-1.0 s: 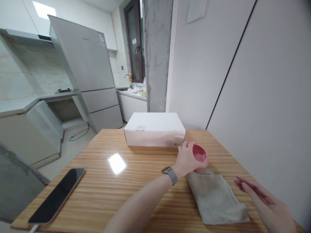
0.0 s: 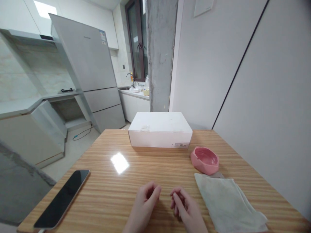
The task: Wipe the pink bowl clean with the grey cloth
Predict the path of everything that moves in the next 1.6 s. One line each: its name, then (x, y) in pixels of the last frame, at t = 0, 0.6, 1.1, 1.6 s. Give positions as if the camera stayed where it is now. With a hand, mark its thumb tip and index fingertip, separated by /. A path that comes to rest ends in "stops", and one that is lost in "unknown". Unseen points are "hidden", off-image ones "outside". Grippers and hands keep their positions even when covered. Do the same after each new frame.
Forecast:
left hand: (161, 186)/(158, 199) (162, 197)/(159, 211) stops
right hand: (173, 191)/(170, 197) (168, 197)/(165, 204) stops

